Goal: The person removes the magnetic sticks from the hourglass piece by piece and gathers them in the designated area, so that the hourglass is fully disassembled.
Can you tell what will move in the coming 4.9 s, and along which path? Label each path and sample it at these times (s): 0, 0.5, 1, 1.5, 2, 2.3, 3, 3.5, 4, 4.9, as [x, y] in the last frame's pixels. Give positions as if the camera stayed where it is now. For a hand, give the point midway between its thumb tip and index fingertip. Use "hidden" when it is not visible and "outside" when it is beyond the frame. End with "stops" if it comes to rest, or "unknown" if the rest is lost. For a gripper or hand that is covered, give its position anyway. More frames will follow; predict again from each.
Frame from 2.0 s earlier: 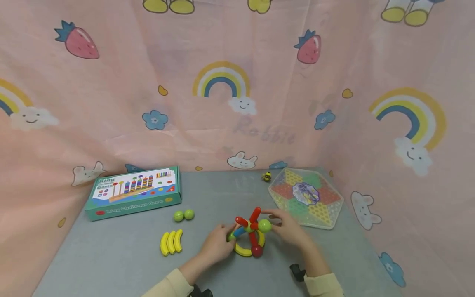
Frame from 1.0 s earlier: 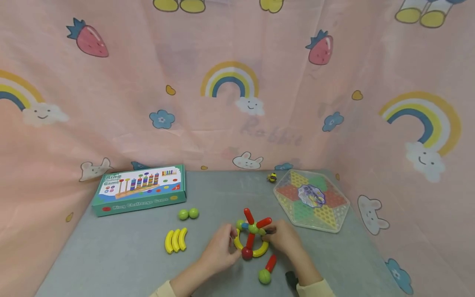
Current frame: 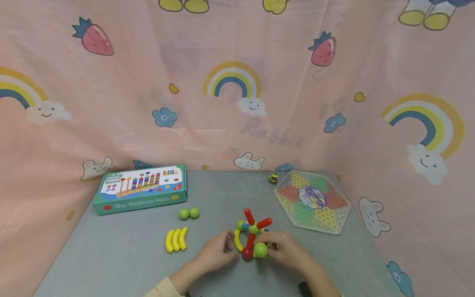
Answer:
green magnetic ball: [260, 250] [250, 235] [247, 235] [243, 233] [226, 222] [209, 206] [205, 211] stops
left hand: [244, 246] [248, 233] [257, 233] [254, 231] [236, 220] [219, 206] [214, 211] [233, 227] [250, 242] [251, 241]
right hand: [264, 246] [258, 230] [274, 224] [266, 231] [267, 235] [266, 234] [266, 236] [269, 233] [267, 218] [269, 214]

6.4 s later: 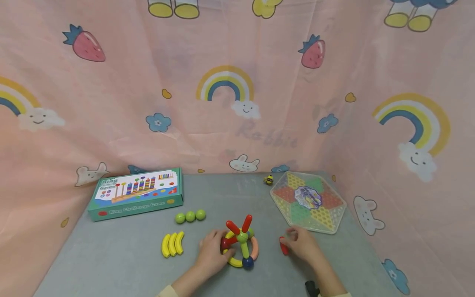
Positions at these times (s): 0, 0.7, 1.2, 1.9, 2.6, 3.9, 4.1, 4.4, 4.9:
red magnetic stick: [246, 223] [251, 227] [251, 226] [253, 224] [275, 221] [289, 244] stops
red magnetic stick: [233, 228] [236, 222] [237, 221] [238, 221] [240, 219] [247, 221] [248, 224] stops
light green magnetic stick: [245, 250] [239, 249] [239, 250] [239, 249] [235, 245] [231, 241] stops
blue magnetic stick: hidden [250, 239] [251, 239] [250, 239] [250, 241] [247, 247] stops
yellow curved magnetic stick: [235, 262] [227, 254] [229, 255] [228, 254] [225, 241] [230, 233] stops
left hand: [239, 240] [236, 231] [248, 240] [247, 243] [240, 243] stops
right hand: [290, 234] [277, 208] [256, 222] [257, 223] [282, 216] [295, 225] [286, 214] [260, 214] [251, 221]

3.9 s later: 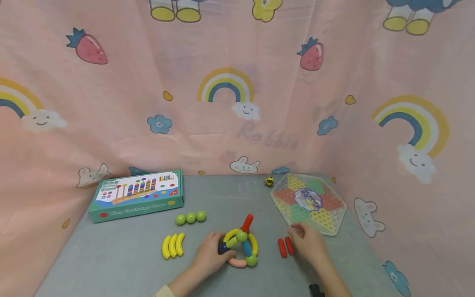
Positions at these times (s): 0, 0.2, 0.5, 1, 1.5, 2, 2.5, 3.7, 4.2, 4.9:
red magnetic stick: [247, 223] [249, 226] [250, 226] [250, 226] [256, 221] [284, 230] [295, 244] stops
left hand: [238, 242] [239, 241] [239, 243] [238, 241] [237, 238] [237, 241] [238, 241] [257, 237] [257, 237] [255, 234]
right hand: [295, 226] [287, 216] [260, 216] [251, 222] [260, 216] [287, 228] [299, 239] [259, 234] [257, 237] [257, 238]

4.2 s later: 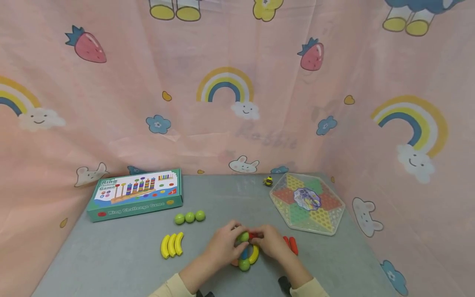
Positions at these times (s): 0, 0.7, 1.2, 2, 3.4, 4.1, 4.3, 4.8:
green magnetic ball: [243, 237] [242, 236] [237, 225] [212, 210] [211, 215] stops
left hand: [256, 236] [254, 233] [248, 224] [222, 209] [231, 236] [245, 245] stops

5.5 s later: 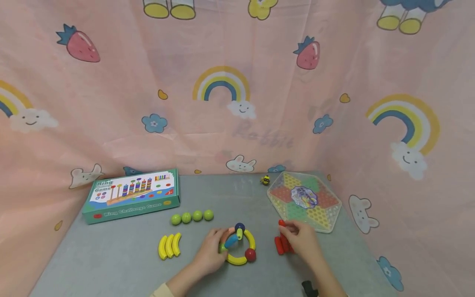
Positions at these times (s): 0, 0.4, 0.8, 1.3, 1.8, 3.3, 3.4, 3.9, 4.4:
red magnetic stick: [284, 224] [296, 236] [297, 243] [295, 243] hidden hidden hidden [294, 244] [294, 244]
light green magnetic stick: [240, 234] [239, 236] [241, 235] [241, 235] [244, 241] [271, 227] [275, 226] [294, 232] [299, 240]
blue magnetic stick: [232, 241] [230, 241] [230, 239] [231, 239] [233, 237] [233, 236] [233, 235] [240, 235] [239, 231]
yellow curved magnetic stick: [251, 239] [251, 242] [251, 243] [252, 245] [251, 256] [250, 256] [250, 257] [246, 264] [231, 259]
right hand: [287, 225] [301, 234] [303, 241] [302, 235] [284, 228] [277, 229] [281, 228] [299, 235] [305, 242]

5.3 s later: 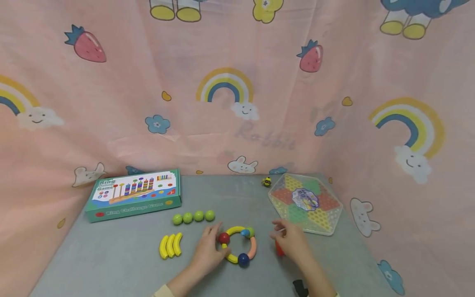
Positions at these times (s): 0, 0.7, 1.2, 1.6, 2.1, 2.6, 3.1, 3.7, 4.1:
blue magnetic stick: [245, 233] [245, 234] [249, 227] [270, 229] [306, 236] [305, 244] stops
yellow curved magnetic stick: [231, 257] [231, 258] [229, 258] [225, 252] [224, 251] [224, 250] [224, 251] [223, 253] [218, 252]
left hand: [235, 235] [235, 239] [234, 238] [235, 238] [236, 244] [237, 246] [237, 247] [237, 250] [231, 249]
right hand: [278, 228] [249, 234] [251, 228] [274, 229] [310, 237] [313, 241] [286, 228] [257, 237] [256, 238]

